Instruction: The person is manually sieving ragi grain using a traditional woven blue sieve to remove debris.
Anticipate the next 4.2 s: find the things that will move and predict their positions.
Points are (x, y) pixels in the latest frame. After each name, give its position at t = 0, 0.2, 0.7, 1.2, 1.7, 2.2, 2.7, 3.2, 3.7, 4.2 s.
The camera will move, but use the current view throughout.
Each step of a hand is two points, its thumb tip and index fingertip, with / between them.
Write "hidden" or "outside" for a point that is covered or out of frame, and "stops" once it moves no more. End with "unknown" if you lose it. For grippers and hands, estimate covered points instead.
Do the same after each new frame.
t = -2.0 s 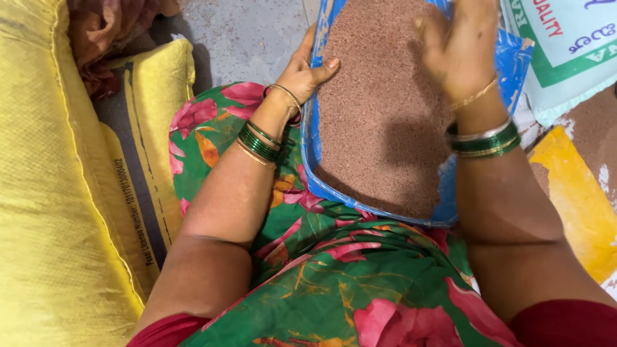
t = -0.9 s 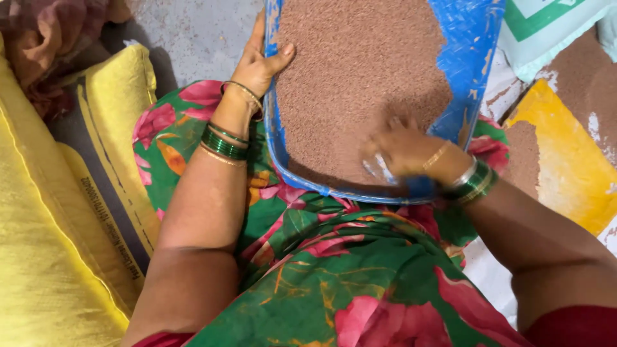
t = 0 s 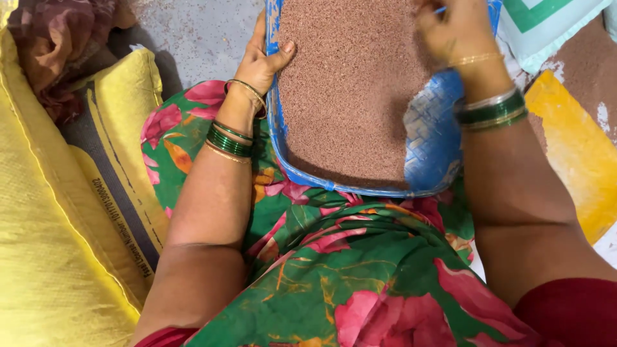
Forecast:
blue woven winnowing sieve: (374, 67) (376, 69) (378, 73) (377, 70) (375, 71) (382, 79) (380, 89) (382, 78) (382, 80) (382, 68)
left hand: (296, 48)/(277, 2) (296, 50)/(277, 6) (296, 49)/(279, 5) (295, 46)/(276, 2) (294, 48)/(277, 6) (297, 48)/(278, 5) (271, 39)/(275, 14) (287, 34)/(275, 7) (288, 42)/(273, 12) (283, 25)/outside

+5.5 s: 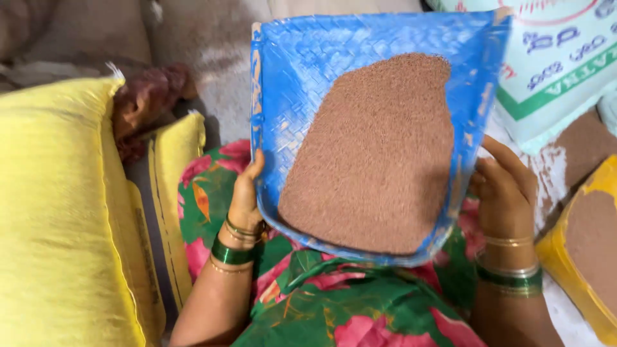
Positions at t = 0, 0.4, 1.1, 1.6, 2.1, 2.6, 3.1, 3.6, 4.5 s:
blue woven winnowing sieve: (371, 135) (397, 53) (374, 37) (348, 80) (353, 85) (356, 97) (360, 86) (385, 43) (362, 92)
left hand: (263, 150)/(287, 141) (267, 74)/(272, 68) (250, 65)/(247, 62) (241, 70)/(256, 84) (245, 70)/(268, 81) (245, 86)/(272, 94) (262, 96)/(285, 98) (263, 86)/(274, 84) (267, 87)/(275, 94)
right hand: (476, 160)/(462, 152) (517, 104)/(493, 134) (472, 84)/(454, 108) (441, 97)/(431, 121) (435, 100)/(424, 126) (436, 112)/(425, 135) (453, 113)/(443, 115) (481, 104)/(455, 127) (451, 105)/(441, 131)

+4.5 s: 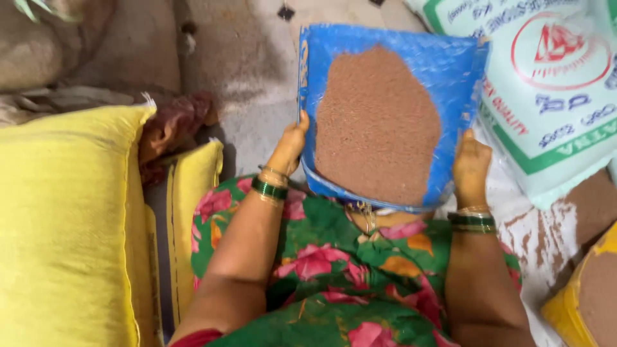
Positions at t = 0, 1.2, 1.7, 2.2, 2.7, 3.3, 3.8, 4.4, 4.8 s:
blue woven winnowing sieve: (388, 120) (483, 150) outside outside (421, 176) (373, 144) (381, 153) (365, 197) (377, 176)
yellow winnowing tray: (590, 294) (590, 294) (590, 294) (590, 294) (590, 294) outside (588, 155) (476, 134) (513, 151)
left hand: (304, 114)/(308, 123) (395, 75)/(419, 70) (416, 127)/(405, 132) (440, 124)/(425, 128) (370, 149)/(373, 139) (318, 126)/(324, 104) (327, 119)/(327, 103) (309, 149)/(308, 137) (314, 147)/(312, 136)
right hand: (468, 132)/(460, 156) (510, 263)/(520, 257) outside outside (569, 289)/(536, 279) (570, 321)/(567, 307) (564, 232)/(568, 232) (511, 191)/(539, 169) (532, 188)/(544, 174)

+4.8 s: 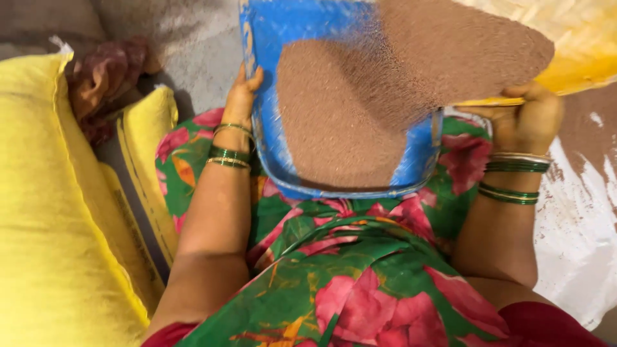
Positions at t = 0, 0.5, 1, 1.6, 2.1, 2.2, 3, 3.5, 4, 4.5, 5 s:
blue woven winnowing sieve: (342, 96) (356, 86) (359, 85) (365, 84) outside outside outside outside outside outside (329, 16)
yellow winnowing tray: (501, 43) (556, 110) (563, 167) (526, 208) stops
left hand: (260, 71)/(257, 56) (269, 65)/(260, 44) (277, 71)/(269, 45) (241, 71)/(280, 66) (220, 10)/(232, 8) outside (203, 13)/(222, 17) (207, 27)/(231, 26) (203, 15)/(224, 22) (202, 12)/(229, 25) (226, 26)/(231, 47)
right hand: (518, 90)/(535, 70) (594, 161)/(581, 145) (552, 181)/(528, 166) (480, 87)/(471, 86) outside/(479, 26) outside/(477, 13) (414, 19)/(406, 40) (441, 31)/(430, 63) (456, 28)/(435, 62) (439, 31)/(428, 45) (418, 32)/(411, 61)

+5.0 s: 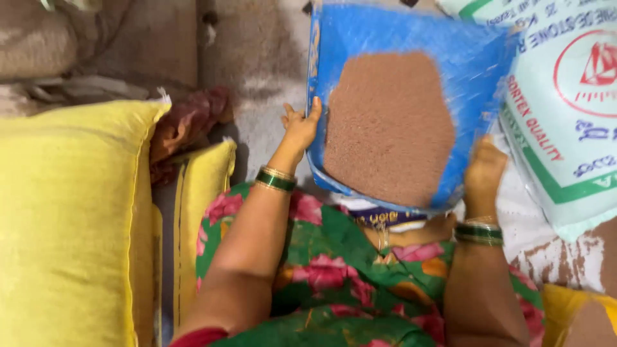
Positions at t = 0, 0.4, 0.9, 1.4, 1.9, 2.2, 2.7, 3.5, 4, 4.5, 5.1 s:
blue woven winnowing sieve: (403, 111) (397, 114) (393, 120) (408, 106) (434, 87) (399, 114) (393, 120) (439, 80) (429, 90) (404, 107) (402, 107)
left hand: (320, 101)/(313, 117) (325, 106)/(328, 111) (319, 121)/(324, 121) (325, 113)/(329, 112) (324, 107)/(331, 103) (327, 108)/(329, 113) (329, 114)/(334, 120) (327, 116)/(328, 108) (331, 121)/(324, 108) (331, 124)/(331, 115) (322, 110)/(322, 114)
right hand: (478, 137)/(468, 158) (474, 133)/(464, 155) (466, 144)/(455, 164) (504, 138)/(484, 162) (496, 136)/(482, 157) (478, 135)/(465, 158) (469, 140)/(459, 160) (506, 145)/(492, 155) (512, 143)/(499, 168) (493, 135)/(480, 159) (485, 145)/(472, 168)

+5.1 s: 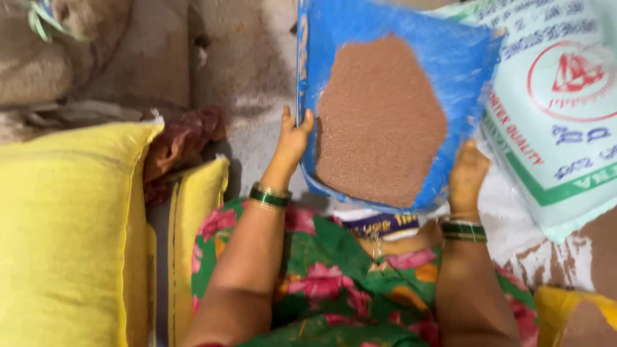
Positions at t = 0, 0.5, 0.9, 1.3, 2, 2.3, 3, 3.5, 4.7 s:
blue woven winnowing sieve: (388, 108) (385, 123) (384, 129) (417, 95) (383, 130) (420, 97) (402, 104) (396, 104) (378, 128)
left hand: (312, 114)/(312, 119) (315, 122)/(318, 128) (317, 128)/(317, 128) (315, 123)/(318, 118) (319, 134)/(319, 130) (323, 126)/(323, 122) (320, 130)/(321, 123) (333, 122)/(333, 114) (316, 141)/(316, 133)
right hand: (468, 141)/(457, 163) (463, 144)/(455, 166) (460, 143)/(451, 164) (490, 148)/(476, 171) (459, 146)/(452, 167) (494, 145)/(479, 168) (481, 146)/(469, 168) (464, 142)/(450, 151) (466, 146)/(457, 161)

